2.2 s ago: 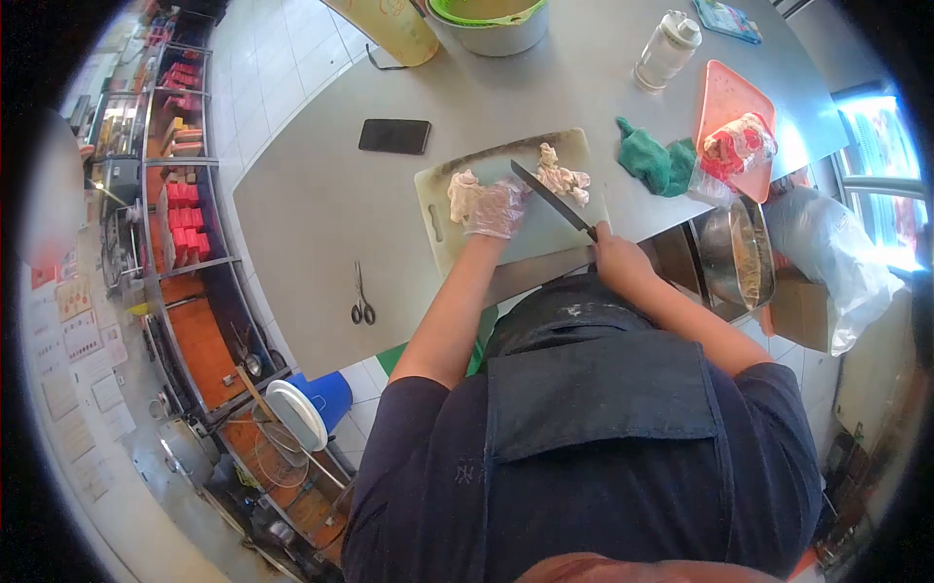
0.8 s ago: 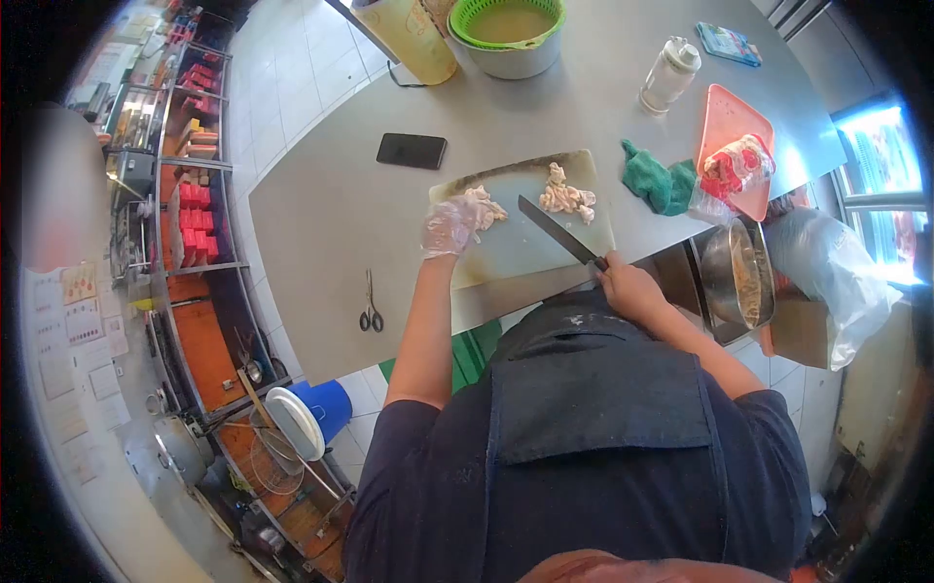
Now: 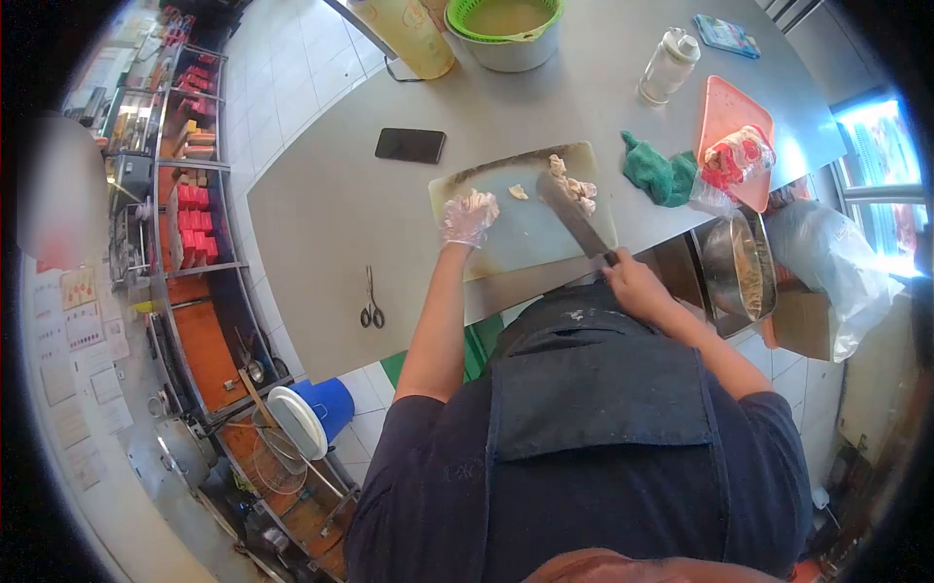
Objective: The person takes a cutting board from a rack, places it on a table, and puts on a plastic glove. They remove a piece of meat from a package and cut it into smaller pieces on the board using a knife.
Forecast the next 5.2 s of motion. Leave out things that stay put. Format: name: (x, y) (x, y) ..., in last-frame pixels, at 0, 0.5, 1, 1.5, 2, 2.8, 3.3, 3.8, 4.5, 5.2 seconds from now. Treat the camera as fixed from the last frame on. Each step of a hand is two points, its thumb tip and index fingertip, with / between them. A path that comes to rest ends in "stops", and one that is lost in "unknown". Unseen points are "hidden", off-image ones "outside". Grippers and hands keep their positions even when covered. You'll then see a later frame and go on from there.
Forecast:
large black-handled kitchen knife: (578, 223) (584, 206) (564, 211) (564, 201) (557, 204) (555, 203) (525, 219) (547, 231) (554, 233) (572, 199)
large piece of pale raw meat: (479, 208) (479, 197) (489, 239) (511, 219) (497, 231) (499, 215) (500, 217) (498, 219) (497, 224) (483, 251)
left hand: (482, 197)/(480, 203) (490, 188)/(478, 180) (479, 233)/(470, 229) (498, 206)/(493, 198) (473, 232)/(469, 226) (484, 220)/(476, 206) (506, 221)/(497, 205) (499, 218)/(498, 213) (493, 223)/(479, 224) (494, 254)/(476, 247)
right hand: (606, 270)/(615, 264) (611, 254)/(621, 250) (601, 260)/(609, 251) (595, 252)/(601, 242) (589, 246)/(596, 244) (588, 248)/(595, 242) (561, 255)/(571, 252) (583, 264)/(592, 259) (602, 263)/(608, 258) (617, 231)/(623, 229)

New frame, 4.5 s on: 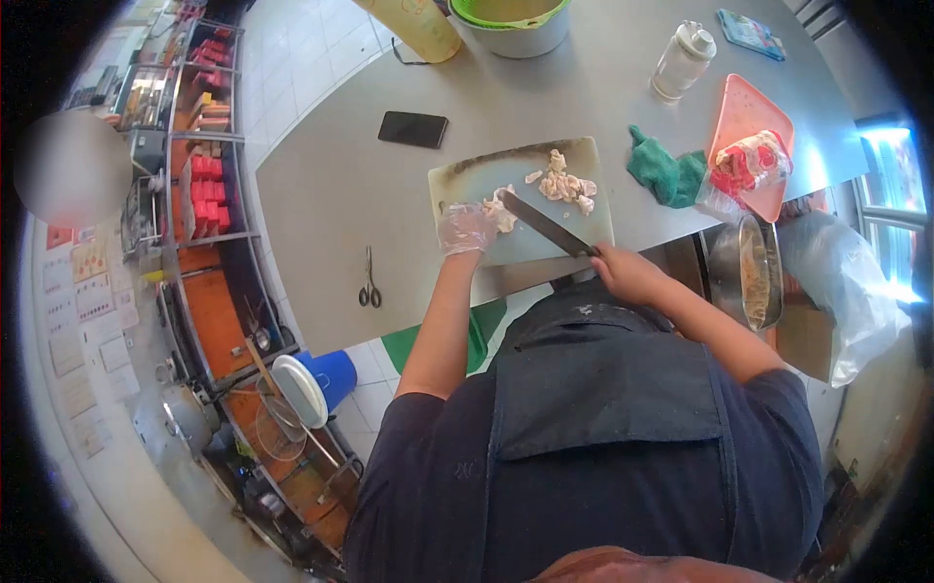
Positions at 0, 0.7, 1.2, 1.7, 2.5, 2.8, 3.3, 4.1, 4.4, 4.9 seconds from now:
large black-handled kitchen knife: (549, 227) (568, 195) (558, 241) (571, 234) (522, 233) (508, 227) (501, 219) (510, 234) (489, 203) (551, 262)
large piece of pale raw meat: (495, 213) (478, 240) (443, 233) (484, 235) (499, 214) (490, 221) (492, 218) (503, 213) (495, 216) (501, 222)
left hand: (490, 212)/(476, 212) (489, 244)/(471, 235) (435, 221)/(448, 222) (470, 227)/(469, 204) (485, 229)/(481, 224) (480, 226)/(478, 223) (485, 222)/(483, 215) (490, 222)/(489, 213) (488, 228)/(487, 217) (489, 226)/(486, 223)
right hand: (595, 261)/(602, 256) (612, 231)/(620, 229) (605, 270)/(612, 262) (597, 282)/(609, 280) (550, 285)/(559, 277) (535, 275)/(545, 269) (533, 263)/(546, 259) (537, 280)/(551, 272) (520, 242)/(533, 236) (582, 313)/(594, 307)

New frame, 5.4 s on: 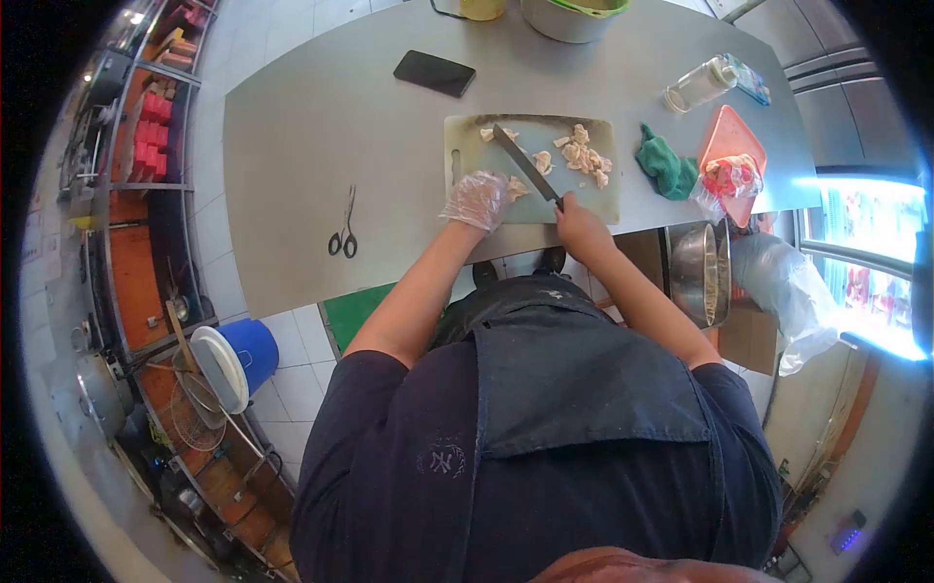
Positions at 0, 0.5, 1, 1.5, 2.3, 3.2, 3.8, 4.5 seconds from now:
large black-handled kitchen knife: (528, 166) (571, 199) (566, 182) (580, 185) (535, 189) (557, 211) (567, 183) (548, 174)
large piece of pale raw meat: (512, 189) (499, 185) (502, 185) (519, 161) (513, 175) (503, 183) (495, 196) (530, 179)
left hand: (506, 191)/(499, 189) (493, 168)/(480, 166) (509, 188)/(493, 187) (525, 152)/(519, 150) (509, 177)/(504, 175) (495, 176)/(486, 173) (494, 168)/(482, 172) (531, 185)/(523, 183)
right hand: (558, 212)/(569, 209) (593, 249)/(603, 248) (588, 234)/(596, 236) (601, 239)/(606, 240) (561, 236)/(570, 234) (584, 260)/(594, 256) (590, 234)/(600, 234) (566, 222)/(575, 221)

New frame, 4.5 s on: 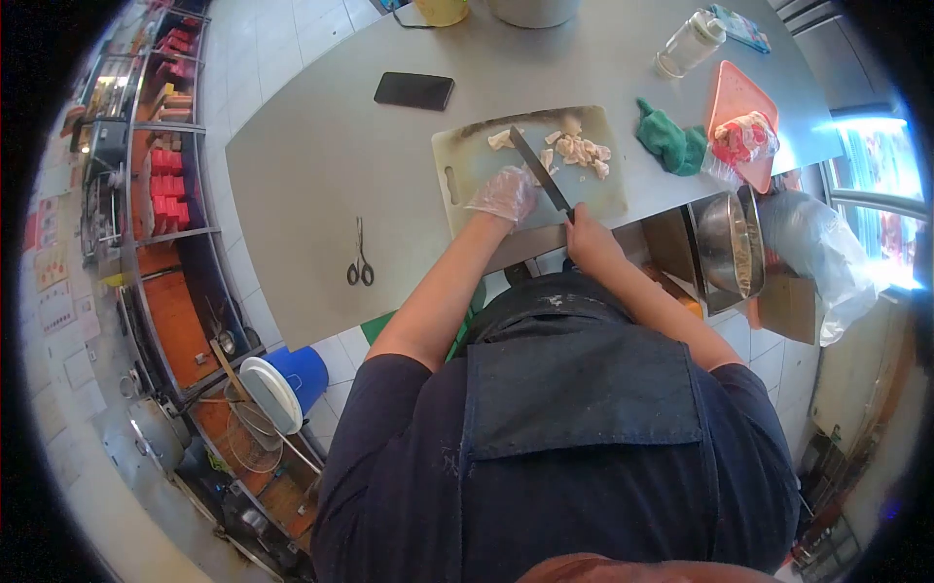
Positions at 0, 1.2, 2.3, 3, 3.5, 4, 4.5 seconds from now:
large black-handled kitchen knife: (543, 175) (582, 232) (592, 187) (592, 181) (553, 207) (583, 187) (574, 187)
large piece of pale raw meat: (527, 182) (491, 210) (498, 185) (515, 179) (487, 183) (502, 174) (504, 186)
left hand: (529, 188)/(521, 187) (491, 179)/(480, 182) (495, 207)/(479, 209) (512, 175)/(513, 180) (480, 179)/(486, 181) (507, 169)/(513, 166) (515, 184)/(506, 180)
right hand: (569, 222)/(580, 219) (621, 277)/(632, 271) (620, 237)/(628, 233) (617, 240)/(622, 235) (585, 249)/(594, 244) (611, 240)/(618, 237) (605, 241)/(611, 236)

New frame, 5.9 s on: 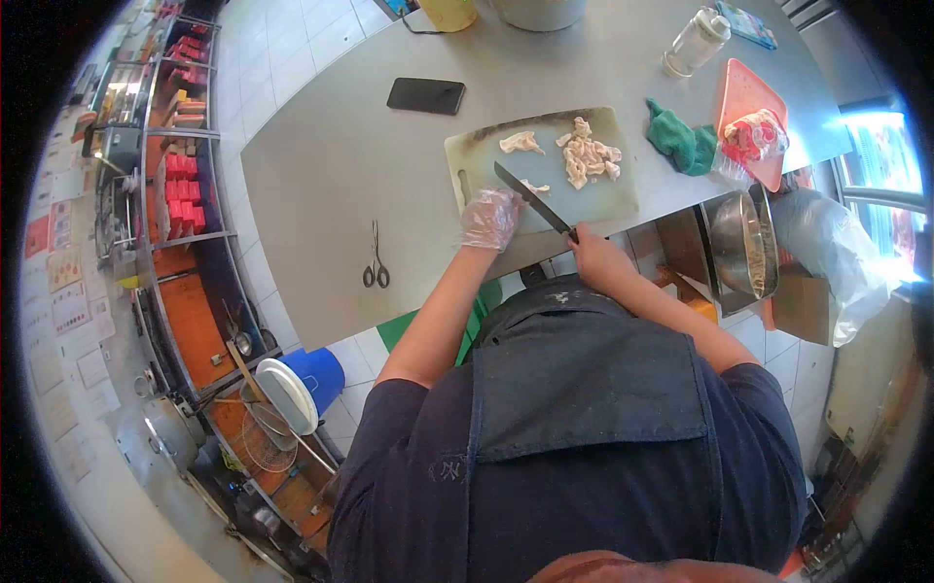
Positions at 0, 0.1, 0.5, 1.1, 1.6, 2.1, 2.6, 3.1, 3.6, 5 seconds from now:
large black-handled kitchen knife: (537, 203) (534, 203) (559, 222) (542, 207) (558, 200) (522, 208) (523, 206) (586, 215) (596, 193) (545, 198)
large piece of pale raw meat: (520, 195) (517, 196) (522, 201) (517, 200) (514, 204) (513, 204) (514, 206) (510, 211) (540, 191) (537, 205)
left hand: (519, 203)/(513, 202) (516, 205)/(511, 203) (509, 206)/(508, 204) (513, 209)/(511, 203) (506, 205)/(494, 211) (514, 208)/(505, 209) (518, 214)/(510, 213) (516, 210)/(508, 204) (534, 199)/(523, 196) (533, 213)/(532, 208)
right hand: (573, 244)/(583, 241) (573, 243)/(581, 240) (597, 256)/(601, 254) (584, 251)/(592, 243) (591, 249)/(601, 243) (559, 251)/(567, 245) (567, 252)/(571, 245) (614, 262)/(624, 259) (617, 252)/(627, 247) (578, 242)/(589, 239)

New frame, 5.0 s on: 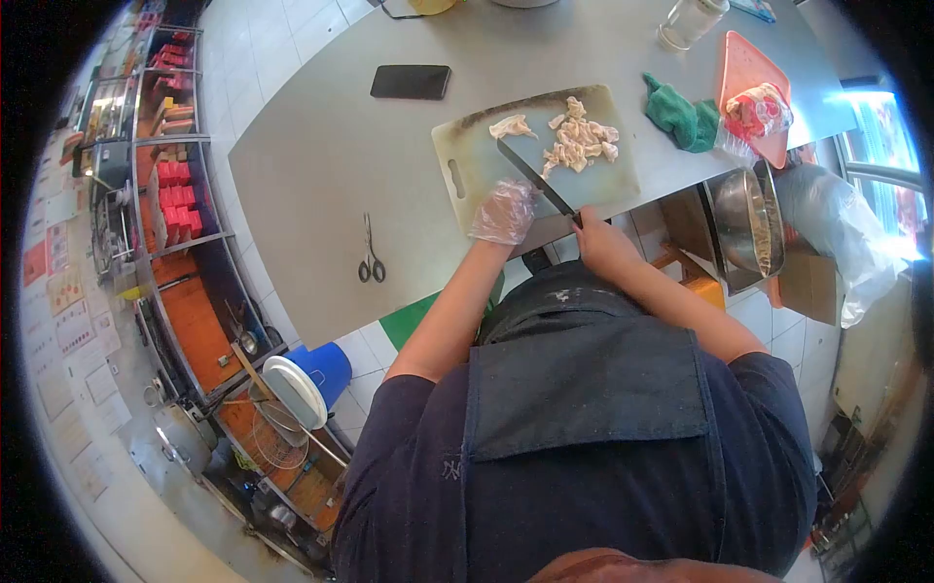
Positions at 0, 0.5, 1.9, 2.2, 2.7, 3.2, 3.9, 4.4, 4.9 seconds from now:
large black-handled kitchen knife: (540, 182) (531, 177) (623, 158) (653, 138) (658, 149) (610, 145) (584, 152) (529, 176) (559, 191)
large piece of pale raw meat: (533, 189) (530, 187) (537, 170) hidden hidden hidden hidden hidden hidden
small strip of pale raw meat: (511, 127) (511, 127) (511, 127) (509, 127) (504, 158) (492, 157) (510, 173) stops
left hand: (529, 198)/(527, 193) (526, 198)/(529, 193) (541, 175)/(535, 180) (536, 122)/(518, 133) (512, 156)/(494, 164) (500, 158)/(501, 165) (513, 217)/(520, 220) (517, 189)/(506, 189) (509, 186)/(503, 186)
right hand: (577, 227)/(589, 223) (577, 222)/(581, 216) (667, 198)/(672, 189) (692, 192)/(696, 187) (697, 202)/(696, 193) (664, 189)/(665, 186) (636, 186)/(639, 179) (584, 202)/(589, 194) (616, 212)/(619, 206)

